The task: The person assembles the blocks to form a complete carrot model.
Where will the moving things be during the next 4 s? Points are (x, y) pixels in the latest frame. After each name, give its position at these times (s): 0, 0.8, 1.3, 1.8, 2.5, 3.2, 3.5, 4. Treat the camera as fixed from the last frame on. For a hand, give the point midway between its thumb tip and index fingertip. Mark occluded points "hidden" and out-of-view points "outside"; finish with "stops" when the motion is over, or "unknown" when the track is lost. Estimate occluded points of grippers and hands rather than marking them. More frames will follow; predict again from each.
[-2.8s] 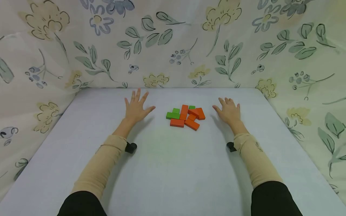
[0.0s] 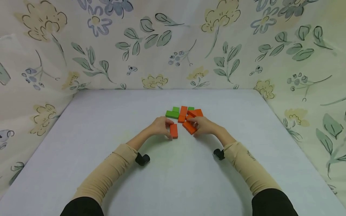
orange rectangular block: (189, 128) (188, 129) (187, 132) (184, 133) (183, 133) (181, 132) stops
right hand: (190, 128) (188, 129) (188, 133) (185, 135) (184, 134) (182, 134) (186, 126) (203, 114)

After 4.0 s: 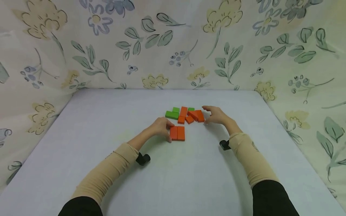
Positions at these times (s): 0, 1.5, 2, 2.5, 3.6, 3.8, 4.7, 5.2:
orange rectangular block: (200, 116) (190, 134) (188, 134) (187, 132) stops
orange square block: (189, 119) (189, 119) (189, 119) (189, 119) (189, 120) (190, 120) (188, 130) (179, 144)
right hand: (204, 115) (191, 135) (188, 135) (188, 132) (190, 118) (190, 119) (189, 132) (180, 146)

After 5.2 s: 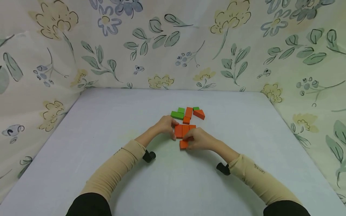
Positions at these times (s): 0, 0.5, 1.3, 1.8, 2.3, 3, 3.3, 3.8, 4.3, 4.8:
orange square block: (187, 120) (187, 120) (187, 120) (187, 120) (187, 120) (186, 120) (187, 120) (191, 117) (194, 129) (191, 141)
right hand: (185, 146) (183, 146) (184, 145) (184, 144) (188, 130) (187, 119) (188, 120) (192, 117) (195, 129) (192, 142)

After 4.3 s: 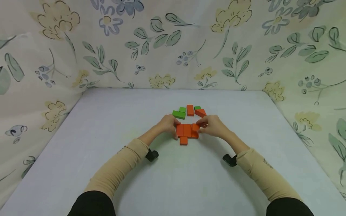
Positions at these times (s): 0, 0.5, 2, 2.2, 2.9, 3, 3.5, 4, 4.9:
orange square block: (195, 128) (193, 140) stops
orange rectangular block: (190, 110) (190, 110) (190, 110) (190, 110) (190, 110) (190, 109) (191, 111) (197, 112) (197, 133)
right hand: (197, 128) (194, 141) (195, 133) (197, 121) (191, 114) (191, 114) (194, 116) (201, 114) (202, 136)

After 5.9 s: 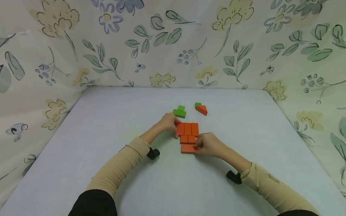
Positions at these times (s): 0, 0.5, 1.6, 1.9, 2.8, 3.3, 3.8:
orange triangular block: (202, 109) (202, 109) (201, 110) (202, 112) (203, 120) (202, 120) (200, 125)
right hand: (194, 151) (195, 151) (202, 106) (201, 107) (208, 118) (207, 120) (205, 127)

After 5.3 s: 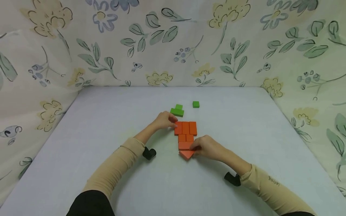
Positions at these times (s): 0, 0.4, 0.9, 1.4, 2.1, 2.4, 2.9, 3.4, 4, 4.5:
green rectangular block: (177, 112) (177, 112) (177, 112) (177, 112) (177, 112) (180, 112) (185, 117) stops
right hand: (191, 155) (192, 153) (193, 151) (193, 124) (182, 112) (184, 113) (190, 117) (190, 116) (189, 117) (187, 109)

